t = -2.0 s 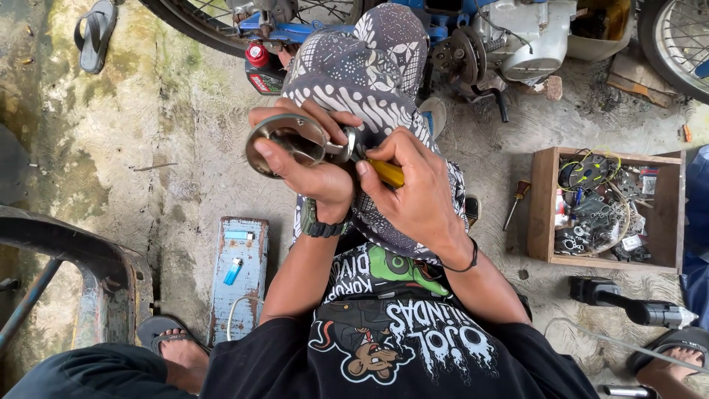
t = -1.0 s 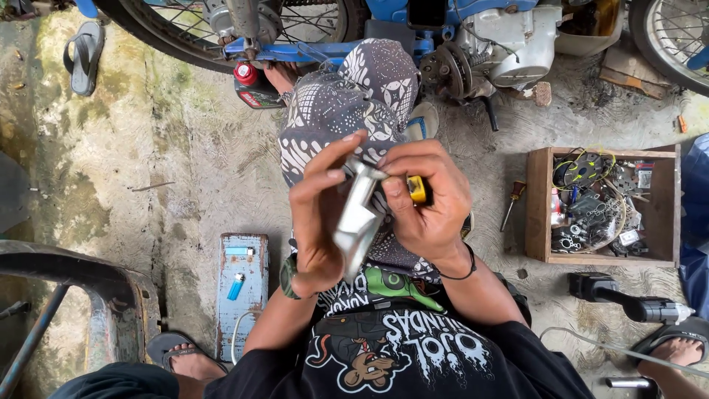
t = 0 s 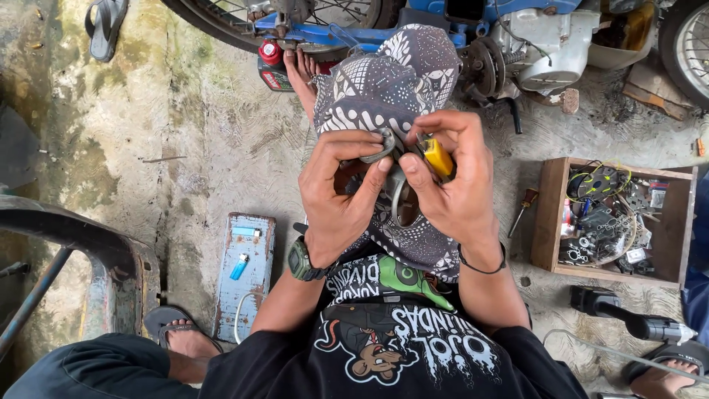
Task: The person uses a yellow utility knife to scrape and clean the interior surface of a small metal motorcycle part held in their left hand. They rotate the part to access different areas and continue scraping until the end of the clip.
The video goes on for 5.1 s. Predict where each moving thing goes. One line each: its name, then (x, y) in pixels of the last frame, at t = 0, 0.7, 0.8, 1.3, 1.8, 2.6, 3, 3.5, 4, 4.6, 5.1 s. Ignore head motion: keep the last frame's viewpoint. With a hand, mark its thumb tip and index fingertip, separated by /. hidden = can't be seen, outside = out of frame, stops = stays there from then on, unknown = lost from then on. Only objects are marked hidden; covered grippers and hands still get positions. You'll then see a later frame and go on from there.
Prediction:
chrome cup-shaped motorcycle part with stem: (393, 177) (408, 172) (408, 174) (393, 178) (379, 179) (359, 162) (342, 145) (343, 148) (352, 158) (361, 155) (359, 150)
yellow utility knife: (435, 156) (457, 178) (459, 181) (432, 204) (456, 162) (434, 169) (426, 177) (427, 176) (427, 181) (423, 182) (423, 176)
left hand: (384, 155)/(378, 144) (391, 161)/(358, 156) (393, 168)/(357, 148) (391, 179)/(407, 158) (393, 161)/(404, 183) (365, 191)/(370, 120) (280, 119)/(327, 124) (287, 132)/(332, 127) (294, 140)/(345, 138) (302, 140)/(356, 139) (299, 133)/(353, 136)
right hand: (405, 149)/(421, 120) (404, 188)/(447, 152) (404, 188)/(451, 155) (391, 202)/(428, 176) (419, 150)/(418, 134) (416, 160)/(415, 161) (405, 180)/(410, 156) (410, 175)/(426, 161) (402, 171)/(419, 171) (399, 166)/(415, 169) (402, 161)/(419, 166)

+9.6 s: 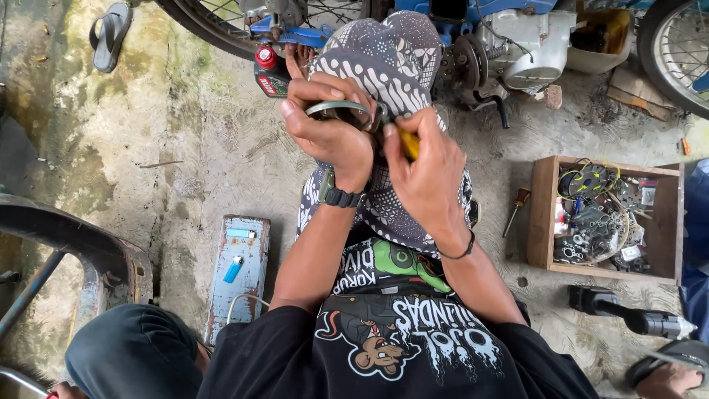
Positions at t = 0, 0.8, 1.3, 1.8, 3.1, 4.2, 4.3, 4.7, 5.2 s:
chrome cup-shaped motorcycle part with stem: (346, 115) (344, 113) (341, 113) (329, 104) (353, 94) (343, 105) (338, 110) (356, 145) (389, 166)
yellow utility knife: (409, 142) (405, 145) (412, 139) (432, 140) (422, 133) (437, 130) (434, 132) (422, 149) (424, 131)
left hand: (286, 105)/(340, 107) (285, 99)/(337, 101) (285, 93)/(335, 100) (275, 81)/(323, 90) (306, 71)/(339, 77) (309, 91)/(345, 73) (313, 100)/(346, 76) (327, 158)/(347, 130) (349, 201)/(358, 169)
right hand: (391, 127)/(401, 134) (389, 130)/(401, 140) (392, 123)/(408, 132) (410, 132)/(427, 117) (390, 126)/(411, 129) (413, 120)/(418, 119) (408, 120)/(413, 119) (394, 141)/(400, 127) (395, 126)/(391, 120)

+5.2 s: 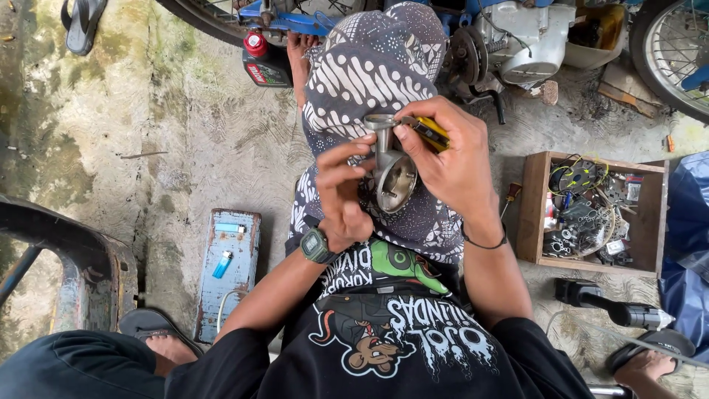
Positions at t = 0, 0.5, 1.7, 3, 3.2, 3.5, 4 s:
chrome cup-shaped motorcycle part with stem: (391, 166) (401, 163) (399, 151) stops
yellow utility knife: (429, 131) (438, 130) (434, 152) (432, 151) stops
left hand: (349, 203)/(358, 169) (391, 139)/(384, 130) (397, 151)/(391, 133) stops
right hand: (399, 125)/(394, 118) (404, 123)/(398, 110) (408, 143)/(423, 143) (409, 142)/(420, 141) stops

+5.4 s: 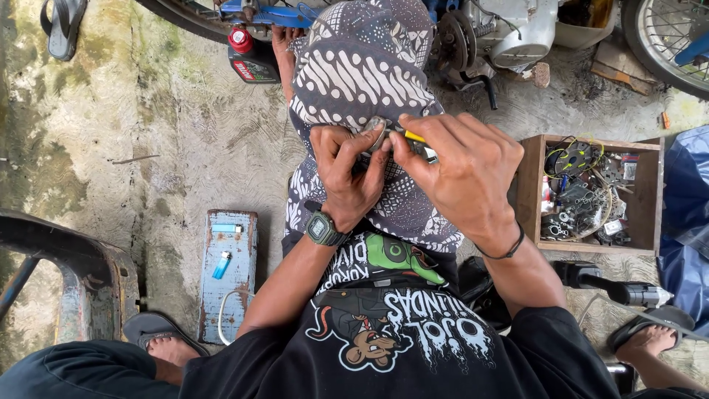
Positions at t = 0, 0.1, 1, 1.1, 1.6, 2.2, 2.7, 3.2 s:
chrome cup-shaped motorcycle part with stem: (387, 143) (387, 143) (384, 143) (384, 143) (385, 142) (390, 166) (384, 172) (354, 111)
yellow utility knife: (414, 135) (414, 135) (416, 133) (416, 135) (420, 129) (451, 133) (421, 133) (410, 126)
left hand: (387, 142)/(381, 126) (386, 142)/(381, 126) (382, 145)/(375, 129) (382, 146)/(375, 130) (379, 145)/(374, 131) (361, 131)/(364, 122) (369, 118)/(379, 110) (382, 141)/(348, 96)
right hand: (391, 133)/(404, 130) (392, 134)/(405, 130) (392, 129)/(404, 129) (391, 133)/(404, 133) (394, 123)/(403, 116) (432, 120)/(420, 110) (390, 131)/(388, 130) (385, 118)/(388, 130)

